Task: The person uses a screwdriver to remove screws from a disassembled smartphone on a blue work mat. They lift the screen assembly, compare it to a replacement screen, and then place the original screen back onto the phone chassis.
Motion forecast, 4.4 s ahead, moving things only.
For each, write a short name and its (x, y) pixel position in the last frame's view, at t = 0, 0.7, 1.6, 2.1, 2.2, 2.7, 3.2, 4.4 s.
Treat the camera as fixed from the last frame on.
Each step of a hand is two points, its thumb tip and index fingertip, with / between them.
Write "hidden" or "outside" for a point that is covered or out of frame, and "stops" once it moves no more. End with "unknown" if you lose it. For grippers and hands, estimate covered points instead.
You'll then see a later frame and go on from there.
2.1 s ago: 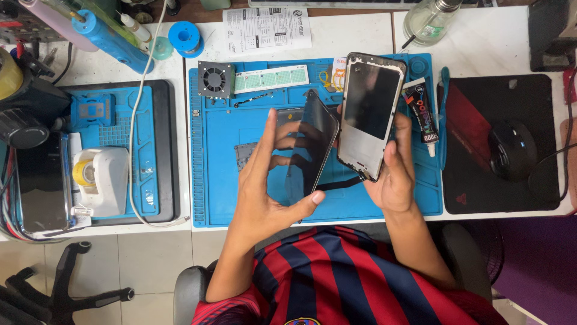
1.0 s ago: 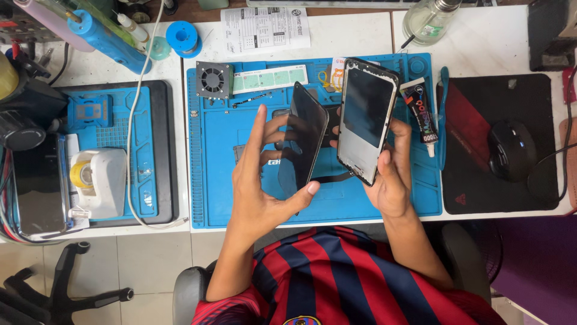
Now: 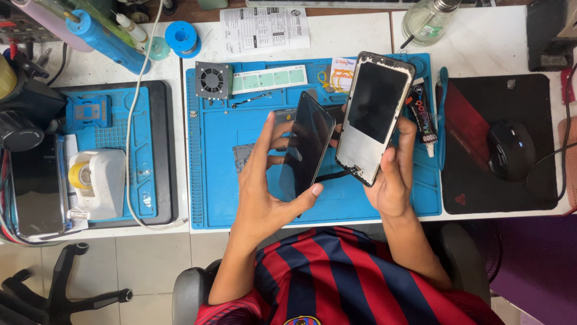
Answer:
phone chassis with battery and motherboard: (374, 117) (382, 112) (398, 113) (365, 128) (357, 130) (360, 126) (322, 140) (298, 142)
black phone screen panel: (309, 149) (311, 152) (318, 158) (325, 147) (325, 152) (329, 156) (312, 178) hidden
left hand: (320, 187)/(268, 111) (322, 190)/(273, 115) (326, 196)/(282, 118) (342, 195)/(298, 119) (345, 198)/(301, 121) (347, 204)/(306, 129) (319, 196)/(303, 135) (284, 166)/(302, 115)
right hand: (391, 149)/(385, 111) (392, 142)/(392, 105) (397, 153)/(410, 105) (362, 179)/(382, 122) (356, 186)/(374, 130) (347, 189)/(382, 132) (321, 190)/(347, 141) (350, 201)/(350, 184)

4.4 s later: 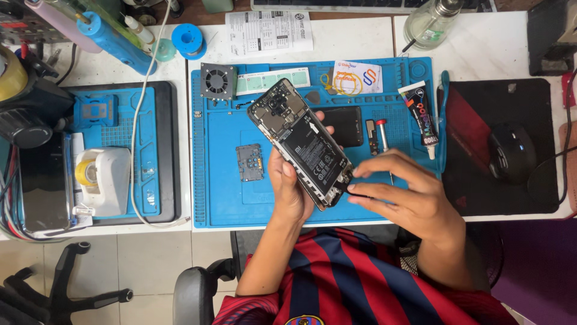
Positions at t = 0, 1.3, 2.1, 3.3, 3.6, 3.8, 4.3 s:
phone chassis with battery and motherboard: (301, 143) (326, 160) (333, 164) (344, 170) stops
left hand: (288, 166)/(305, 116) (295, 173)/(320, 148) (305, 170)/(330, 152) (331, 171)/(328, 135) (326, 167)/(333, 147) (325, 163)/(329, 143) (326, 161)/(325, 143)
right hand: (352, 201)/(353, 184) (328, 169)/(340, 160) (314, 177)/(352, 140) (333, 162)/(352, 126) (333, 161)/(351, 122) (338, 164)/(353, 123) (354, 160)/(352, 128)

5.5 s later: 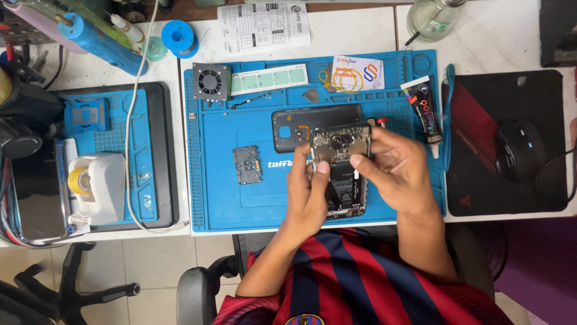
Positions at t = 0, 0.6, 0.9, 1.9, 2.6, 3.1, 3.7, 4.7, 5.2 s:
phone chassis with battery and motherboard: (341, 171) (305, 143) (306, 144) (318, 151) (317, 146) (323, 142) (332, 140) (338, 141) (338, 140)
left hand: (325, 163)/(327, 149) (284, 132)/(290, 121) (287, 133)/(290, 121) (307, 151)/(301, 139) (306, 140)/(299, 131) (308, 140)/(300, 127) (331, 164)/(307, 123) (355, 172)/(312, 115) (357, 171)/(314, 118)
right hand: (352, 159)/(349, 134) (340, 183)/(333, 142) (343, 182)/(338, 142) (346, 182)/(344, 145) (338, 181)/(340, 141) (321, 189)/(347, 124) (337, 193)/(345, 126) (351, 151)/(350, 143) (353, 149)/(352, 141)

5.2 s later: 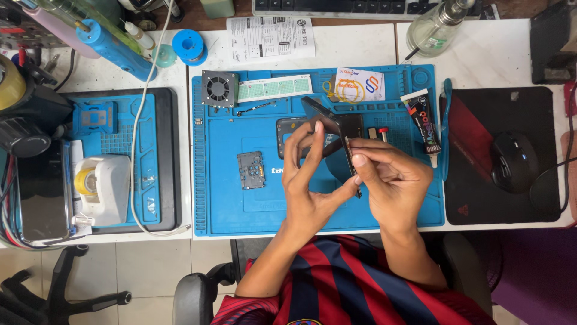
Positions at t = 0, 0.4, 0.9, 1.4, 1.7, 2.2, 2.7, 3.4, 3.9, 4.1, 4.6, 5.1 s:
black phone screen panel: (331, 143) (333, 143) (336, 144) (337, 144) (337, 144) (337, 144) (337, 144) (337, 140) (351, 136) (352, 136) (353, 138) (347, 140)
left hand: (362, 177)/(323, 124) (362, 179)/(325, 124) (364, 179)/(327, 124) (365, 179)/(329, 124) (365, 178)/(330, 125) (364, 178)/(328, 124) (364, 178)/(328, 124) (364, 168)/(317, 116) (333, 158)/(301, 117) (333, 158)/(304, 120) (332, 159)/(307, 125) (333, 156)/(315, 125)
right hand: (358, 155)/(357, 148) (360, 154)/(359, 147) (361, 154)/(362, 147) (363, 155)/(365, 147) (364, 155)/(364, 147) (363, 153)/(363, 146) (363, 153)/(364, 145) (363, 153)/(364, 139) (385, 132)/(371, 121) (386, 133)/(373, 122) (387, 134)/(374, 122) (381, 139)/(371, 128)

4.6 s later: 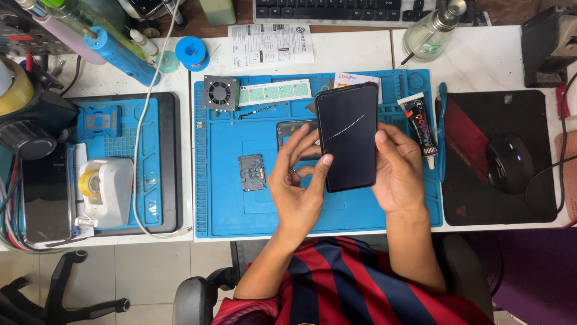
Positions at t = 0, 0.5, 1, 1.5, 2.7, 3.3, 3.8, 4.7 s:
phone chassis with battery and motherboard: hidden hidden (331, 145) (328, 157) (329, 186) stops
black phone screen panel: (349, 137) (344, 140) (324, 142) hidden hidden hidden hidden hidden
silver screwdriver with red cap: (383, 142) (383, 142) (383, 142) (383, 142) (383, 142) (383, 142) (391, 159) (389, 126)
left hand: (329, 158)/(305, 125) (330, 155)/(313, 124) (350, 161)/(304, 119) (321, 175)/(322, 127) (302, 210)/(292, 162) (308, 211)/(289, 161) (312, 131)/(314, 125) (314, 139)/(311, 134)
right hand: (382, 134)/(369, 123) (376, 139)/(367, 128) (348, 160)/(349, 146) (328, 196)/(357, 127) (331, 212)/(326, 158) (340, 212)/(334, 160) (380, 143)/(384, 126) (395, 118)/(398, 87)

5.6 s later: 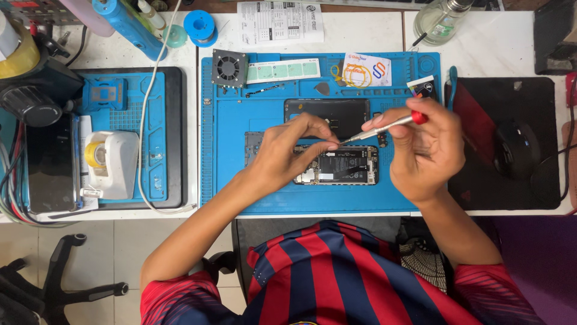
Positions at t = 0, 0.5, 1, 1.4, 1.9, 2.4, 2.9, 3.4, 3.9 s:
silver screwdriver with red cap: (380, 129) (361, 127) (360, 120) (378, 109) (356, 112) (346, 113) (345, 142) (324, 151) (321, 149)
dark motherboard cover plate: (253, 146) (266, 147) (275, 148) (282, 148) (267, 150) stops
left hand: (332, 148)/(324, 133) (287, 155)/(284, 127) (283, 175)/(282, 124) (283, 175)/(281, 134) (288, 131)/(292, 122) (309, 120)/(306, 115) (301, 178)/(303, 174) (305, 180)/(306, 177) (306, 181)/(308, 177)
right hand: (394, 126)/(413, 105) (352, 129)/(376, 88) (345, 113)/(372, 64) (366, 100)/(400, 53) (349, 109)/(337, 105) (328, 117)/(324, 109) (337, 156)/(330, 148) (332, 168)/(319, 159) (332, 168)/(319, 157)

